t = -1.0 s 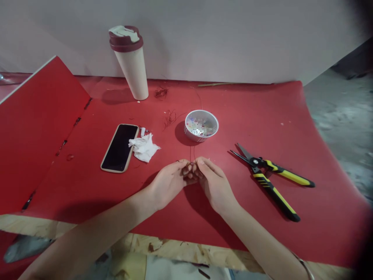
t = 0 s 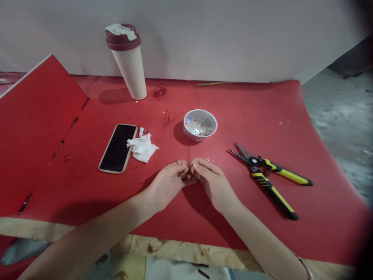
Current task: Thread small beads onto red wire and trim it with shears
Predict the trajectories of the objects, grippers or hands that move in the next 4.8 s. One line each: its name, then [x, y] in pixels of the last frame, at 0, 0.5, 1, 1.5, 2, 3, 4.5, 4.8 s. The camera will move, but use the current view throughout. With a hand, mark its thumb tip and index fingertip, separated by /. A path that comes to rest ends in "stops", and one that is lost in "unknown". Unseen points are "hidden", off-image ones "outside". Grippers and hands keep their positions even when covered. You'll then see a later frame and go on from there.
left hand: [189, 164]/[185, 172] [183, 157]/[187, 164] [186, 161]/[186, 168] [188, 163]/[186, 170] [189, 163]/[185, 170] [189, 160]/[190, 169] [187, 159]/[186, 170] [188, 161]/[186, 171]
right hand: [193, 163]/[196, 174] [196, 159]/[194, 164] [193, 161]/[192, 171] [193, 163]/[195, 173] [197, 165]/[193, 167] [195, 162]/[195, 170] [194, 166]/[195, 172] [194, 165]/[195, 173]

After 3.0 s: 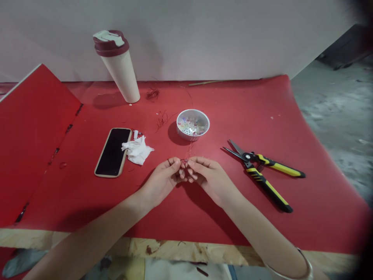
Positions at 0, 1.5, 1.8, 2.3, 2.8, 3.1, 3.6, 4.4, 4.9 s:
left hand: [182, 160]/[183, 169] [180, 159]/[180, 171] [181, 161]/[180, 171] [179, 160]/[179, 165] [180, 161]/[180, 168] [179, 158]/[179, 165] [182, 161]/[181, 169] [181, 163]/[182, 174] [182, 164]/[181, 177]
right hand: [188, 162]/[188, 170] [187, 166]/[188, 172] [187, 165]/[188, 173] [188, 165]/[186, 169] [190, 167]/[188, 176] [187, 164]/[185, 172] [191, 165]/[185, 165] [189, 165]/[192, 171] [190, 165]/[195, 173]

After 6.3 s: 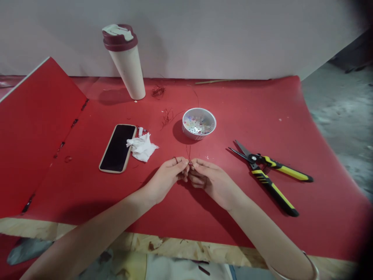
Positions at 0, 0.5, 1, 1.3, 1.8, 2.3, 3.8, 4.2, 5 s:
left hand: [188, 161]/[186, 171] [185, 158]/[188, 166] [190, 160]/[188, 166] [190, 160]/[187, 167] [191, 162]/[188, 172] [187, 156]/[188, 166] [190, 161]/[188, 173] [194, 167]/[190, 168] [187, 160]/[184, 170]
right hand: [191, 162]/[192, 172] [193, 160]/[193, 168] [195, 159]/[196, 167] [196, 159]/[195, 169] [192, 164]/[192, 174] [196, 161]/[194, 168] [193, 169]/[197, 173] [196, 161]/[201, 170] [194, 173]/[193, 157]

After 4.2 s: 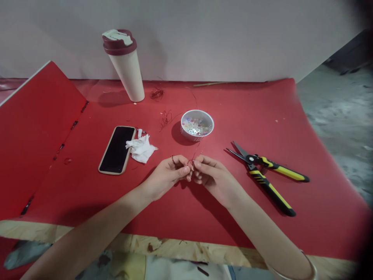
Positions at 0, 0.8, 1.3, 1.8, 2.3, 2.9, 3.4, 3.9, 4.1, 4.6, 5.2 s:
left hand: [192, 168]/[188, 169] [185, 161]/[183, 171] [185, 164]/[186, 169] [185, 168]/[183, 177] [185, 168]/[188, 176] [186, 165]/[186, 173] [189, 164]/[190, 171] [188, 165]/[189, 175] [189, 164]/[188, 178] [185, 159]/[187, 168] [188, 161]/[189, 171]
right hand: [194, 162]/[199, 171] [192, 174]/[191, 158] [192, 168]/[193, 164] [191, 177]/[194, 175] [195, 176]/[196, 172] [195, 172]/[194, 170] [197, 169]/[199, 150] [199, 165]/[200, 167] [196, 165]/[195, 166] [197, 160]/[194, 164] [196, 163]/[190, 165]

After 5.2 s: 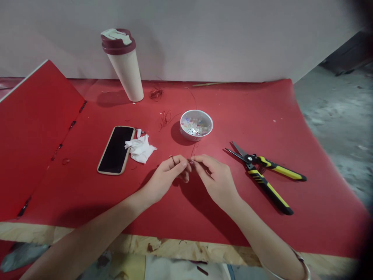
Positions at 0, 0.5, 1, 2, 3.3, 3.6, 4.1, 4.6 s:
right hand: [196, 163]/[190, 165] [197, 165]/[190, 168] [193, 165]/[189, 161] [192, 162]/[188, 156] [193, 161]/[192, 171] [193, 161]/[191, 171] [195, 159]/[192, 170] [195, 165]/[191, 167]

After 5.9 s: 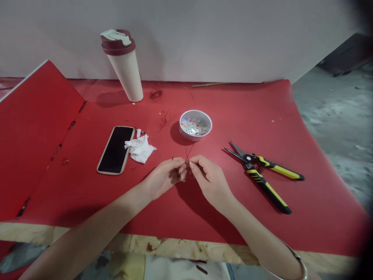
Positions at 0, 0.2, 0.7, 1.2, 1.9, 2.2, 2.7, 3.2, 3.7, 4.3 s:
left hand: [184, 161]/[179, 172] [183, 160]/[179, 171] [183, 159]/[184, 170] [186, 165]/[186, 176] [187, 166]/[186, 177] [187, 166]/[187, 178] [187, 166]/[184, 177] [185, 159]/[181, 172] [186, 162]/[183, 174] [185, 161]/[180, 172]
right hand: [190, 163]/[188, 171] [190, 163]/[188, 171] [190, 161]/[190, 170] [190, 164]/[192, 174] [193, 165]/[193, 175] [193, 166]/[195, 173] [191, 166]/[193, 174] [190, 162]/[193, 171] [192, 165]/[198, 170] [187, 165]/[193, 175]

